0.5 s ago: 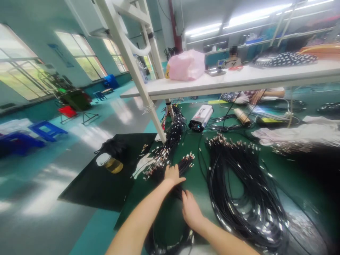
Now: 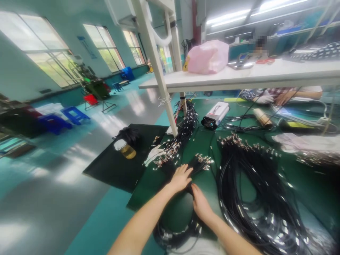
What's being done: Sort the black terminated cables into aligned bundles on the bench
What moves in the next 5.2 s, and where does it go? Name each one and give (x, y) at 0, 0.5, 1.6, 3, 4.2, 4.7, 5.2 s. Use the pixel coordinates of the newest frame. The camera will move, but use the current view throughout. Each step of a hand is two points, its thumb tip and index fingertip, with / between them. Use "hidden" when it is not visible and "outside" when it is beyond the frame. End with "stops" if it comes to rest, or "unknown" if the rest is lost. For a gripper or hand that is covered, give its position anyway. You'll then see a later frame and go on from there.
looped bundle of black cables: (183, 212) (178, 203) (193, 210) (194, 205) stops
small bunch of black terminated cables: hidden hidden hidden (261, 209) (238, 227) (241, 211) (258, 215)
left hand: (189, 180)/(192, 169) (167, 187)/(171, 177) (188, 174)/(188, 167) (272, 196)/(274, 203) (217, 181)/(219, 191) (233, 170)/(238, 173) (264, 180)/(263, 185)
right hand: (197, 202)/(190, 185) (197, 201)/(188, 184) (242, 229)/(241, 212) outside/(307, 237) (256, 216)/(267, 222) unknown

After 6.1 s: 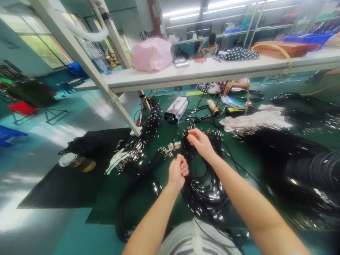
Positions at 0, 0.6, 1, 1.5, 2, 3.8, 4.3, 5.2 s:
small bunch of black terminated cables: (186, 188) (182, 190) (189, 192) (189, 195) (196, 203) (206, 183) (185, 185) (204, 139)
left hand: (181, 153)/(182, 161) (176, 157)/(175, 161) (180, 153)/(181, 157) (178, 158)/(178, 164) (183, 146)/(183, 164) unknown
right hand: (189, 139)/(185, 140) (200, 182)/(203, 188) (218, 229)/(220, 237) (229, 240)/(227, 243) (240, 202)/(244, 189) (212, 162)/(208, 165) (205, 154)/(207, 155) (201, 159)/(197, 157)

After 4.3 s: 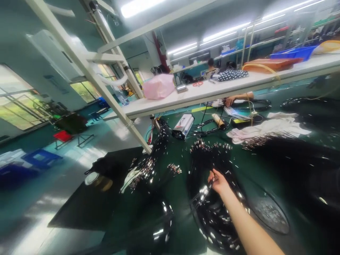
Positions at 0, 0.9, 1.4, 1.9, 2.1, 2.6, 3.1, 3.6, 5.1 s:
small bunch of black terminated cables: (194, 204) (199, 154) (205, 156) (200, 149) (196, 148) (202, 153) (201, 150) (197, 151) (194, 150)
right hand: (212, 169)/(214, 170) (199, 172)/(197, 171) (196, 174)/(194, 170) (202, 155)/(198, 151) (213, 154)/(208, 153) (212, 155)/(206, 154) (210, 155)/(203, 154) (207, 156)/(201, 158) (206, 155)/(201, 153)

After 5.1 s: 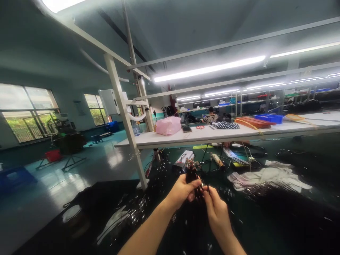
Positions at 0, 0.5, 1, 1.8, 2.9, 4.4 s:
small bunch of black terminated cables: (195, 186) (193, 189) (189, 184) outside hidden hidden
left hand: (200, 179)/(198, 182) (195, 175)/(198, 173) (197, 180)/(198, 181) (132, 173)/(126, 168) (178, 252)/(180, 233) (203, 212)/(206, 217)
right hand: (205, 192)/(201, 190) (199, 195)/(191, 195) (194, 191)/(189, 199) (141, 242)/(135, 243) outside (230, 240)/(226, 226)

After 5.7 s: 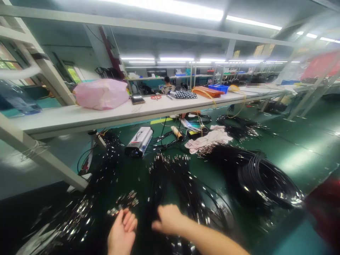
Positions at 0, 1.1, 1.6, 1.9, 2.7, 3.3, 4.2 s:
small bunch of black terminated cables: (135, 230) (148, 244) (162, 208) (159, 196) (160, 196) (157, 192) (154, 192)
left hand: (128, 207)/(129, 212) (137, 206)/(142, 208) (163, 180)/(163, 183) (159, 176)/(163, 178) unknown
right hand: (154, 226)/(158, 213) (165, 227)/(170, 232) unknown

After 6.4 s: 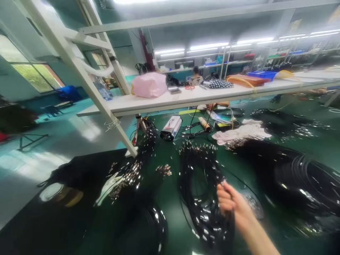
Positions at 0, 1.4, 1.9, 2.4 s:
small bunch of black terminated cables: (226, 223) (199, 214) (186, 209) (173, 171)
right hand: (220, 179)/(219, 182) (205, 171)/(186, 172) (225, 161)/(224, 151) (174, 153)/(177, 162)

